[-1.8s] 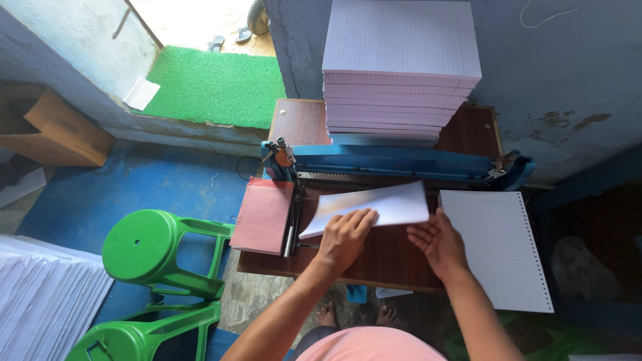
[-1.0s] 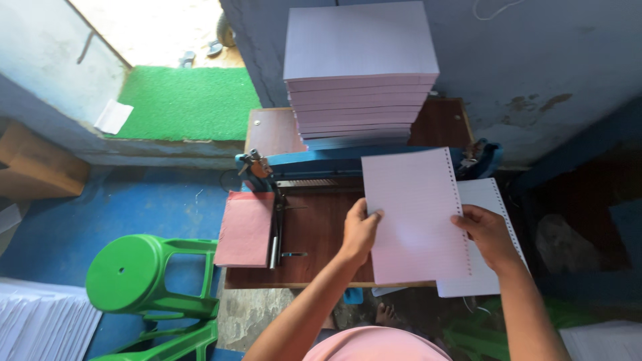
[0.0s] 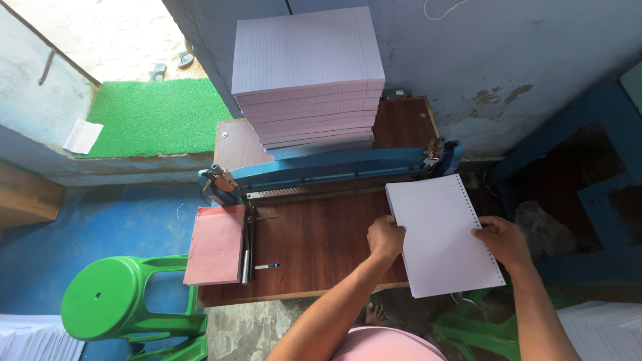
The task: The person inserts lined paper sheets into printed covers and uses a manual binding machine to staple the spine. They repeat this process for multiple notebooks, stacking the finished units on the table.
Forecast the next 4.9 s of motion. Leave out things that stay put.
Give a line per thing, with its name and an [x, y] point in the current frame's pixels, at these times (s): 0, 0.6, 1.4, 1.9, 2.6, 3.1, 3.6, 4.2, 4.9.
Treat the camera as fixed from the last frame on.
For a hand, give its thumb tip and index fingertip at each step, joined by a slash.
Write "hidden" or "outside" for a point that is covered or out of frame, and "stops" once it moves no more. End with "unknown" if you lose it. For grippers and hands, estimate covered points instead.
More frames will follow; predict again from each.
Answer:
bundle of lined paper sheets: [307, 50] [307, 50] [307, 50] [307, 50] [307, 50] [307, 50] [303, 43] [299, 38] [301, 61]
left hand: [402, 228]/[398, 225] [403, 228]/[395, 221] [425, 224]/[403, 220] [403, 215]/[385, 210] [343, 156]/[342, 148] [334, 150]/[335, 144] [335, 145]/[341, 138] [298, 63]/[311, 68] [301, 97]/[313, 99]
right hand: [474, 233]/[479, 222] [473, 232]/[478, 220] [477, 202]/[465, 213] [477, 188]/[489, 185] [356, 82]/[356, 67] [362, 72]/[362, 68] [362, 67]/[362, 66] [360, 63]/[362, 58] [380, 84]/[376, 71]

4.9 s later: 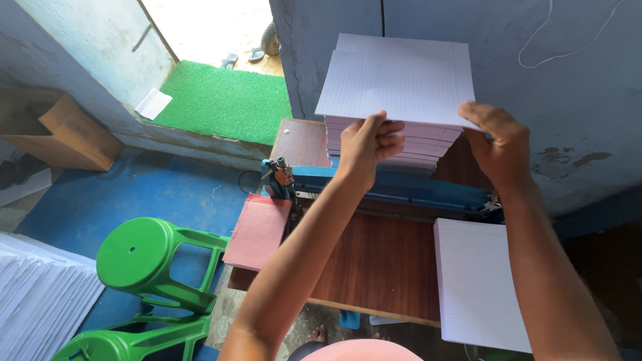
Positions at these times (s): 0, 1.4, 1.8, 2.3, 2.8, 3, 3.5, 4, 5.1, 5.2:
bundle of lined paper sheets: [398, 86] [369, 236] [374, 244] [375, 241] [375, 238] [375, 237] [374, 234] [376, 237] [369, 253] [371, 248]
left hand: [380, 118]/[390, 122] [321, 239]/[320, 228] [319, 238]/[322, 231] [321, 233]/[326, 229] [321, 231]/[324, 227] [320, 230]/[324, 228] [321, 225]/[325, 225] [320, 228]/[323, 226] [313, 266]/[325, 257] [316, 261]/[325, 252]
right hand: [462, 123]/[462, 109] [421, 243]/[423, 231] [426, 245]/[423, 238] [424, 244]/[419, 239] [427, 242]/[424, 236] [437, 242]/[435, 237] [430, 238]/[426, 234] [439, 242]/[436, 238] [426, 276]/[425, 273] [427, 270]/[427, 264]

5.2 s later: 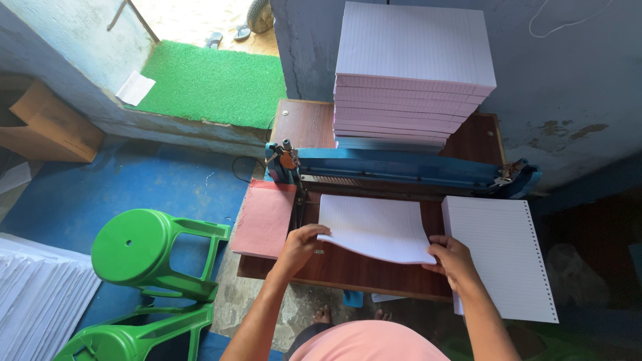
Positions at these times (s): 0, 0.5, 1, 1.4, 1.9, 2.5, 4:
bundle of lined paper sheets: [374, 229] [375, 216] [367, 215] [355, 214] [355, 213] [355, 214] [362, 218]
left hand: [319, 244]/[328, 234] [319, 228]/[330, 217] [315, 234]/[323, 209] [355, 247]/[357, 249] [334, 226]/[331, 236] [333, 227]/[329, 241] [330, 237]/[337, 245]
right hand: [429, 247]/[428, 241] [425, 231]/[422, 231] [414, 231]/[412, 229] [404, 229]/[402, 225] [398, 220]/[398, 221] [393, 216]/[395, 218] [394, 217]/[410, 220]

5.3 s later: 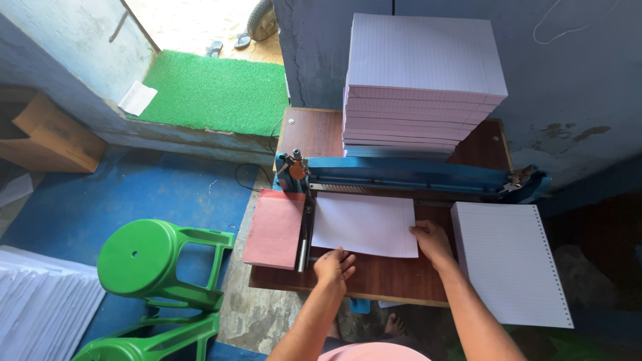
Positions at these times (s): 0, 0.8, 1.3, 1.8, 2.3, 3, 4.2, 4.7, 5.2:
bundle of lined paper sheets: [364, 224] [363, 232] [366, 225] [409, 206] [450, 242] [499, 268] [498, 267] [501, 266] [511, 267]
left hand: [339, 246]/[343, 247] [358, 281]/[357, 258] [353, 249]/[363, 237] [375, 214]/[377, 207] [415, 238]/[412, 232] [458, 256]/[453, 255] [470, 252]/[449, 252] [478, 257]/[464, 257] [424, 184]/[424, 181]
right hand: [408, 224]/[411, 223] [405, 246]/[406, 246] [418, 229]/[409, 233] [419, 223]/[413, 211] [473, 253]/[475, 247] [518, 277]/[528, 271] [537, 245]/[524, 253] [537, 240]/[526, 246] [507, 150]/[516, 139]

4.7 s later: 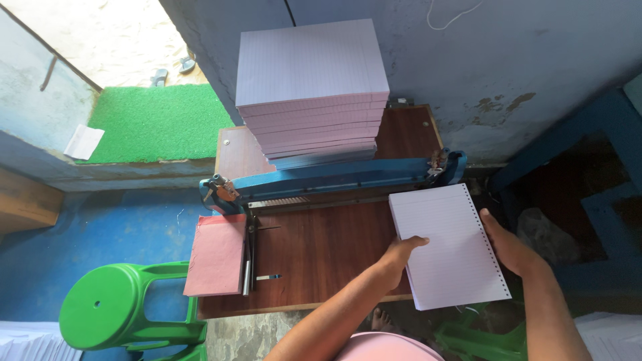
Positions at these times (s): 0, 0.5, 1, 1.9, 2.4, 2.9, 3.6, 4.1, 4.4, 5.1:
bundle of lined paper sheets: [449, 245] [437, 249] stops
bundle of lined paper sheets: [310, 62] [310, 62] [310, 62] [305, 56] [304, 52] [306, 55] [308, 90] [316, 163] [316, 214] [320, 234]
left hand: [429, 240]/[421, 241] [361, 179]/[365, 176] [339, 183]/[342, 177] [337, 184]/[341, 179] [315, 91]/[326, 88] [292, 74]/[303, 79] [293, 120]/[304, 131] [291, 207]/[297, 212] [298, 248]/[303, 255] [307, 260]/[314, 263]
right hand: [482, 212]/[479, 218] [424, 134]/[430, 122] [362, 89]/[361, 77] [363, 80]/[366, 79] [361, 76]/[364, 73] [364, 89]/[363, 80] [393, 104]/[389, 106] [377, 195]/[372, 186] [372, 241]/[366, 236] [370, 249]/[367, 247]

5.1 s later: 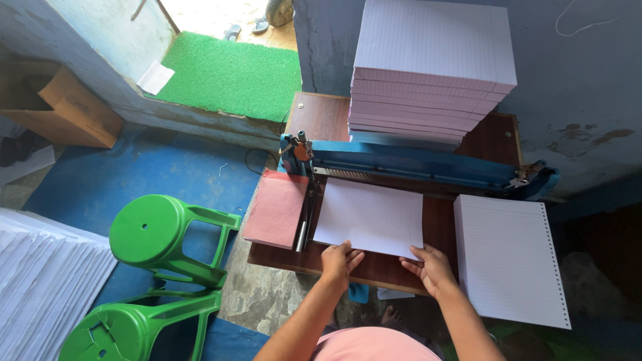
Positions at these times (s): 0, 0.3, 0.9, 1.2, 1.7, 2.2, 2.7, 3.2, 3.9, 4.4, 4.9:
left hand: [347, 240]/[352, 245] [350, 226]/[356, 231] [345, 226]/[350, 230] [346, 225]/[350, 227] [350, 222]/[344, 227] [348, 226]/[346, 231] [347, 228]/[349, 234] [347, 226]/[351, 237] [347, 231]/[350, 240] [348, 231]/[350, 238] [344, 235]/[349, 234]
right hand: [412, 246]/[408, 244] [412, 231]/[408, 229] [405, 228]/[401, 227] [404, 227]/[400, 226] [404, 218]/[408, 215] [404, 246]/[408, 218] [405, 247]/[413, 214] [405, 247]/[416, 213] [405, 249]/[420, 215] [405, 247]/[418, 215] [407, 233]/[418, 216]

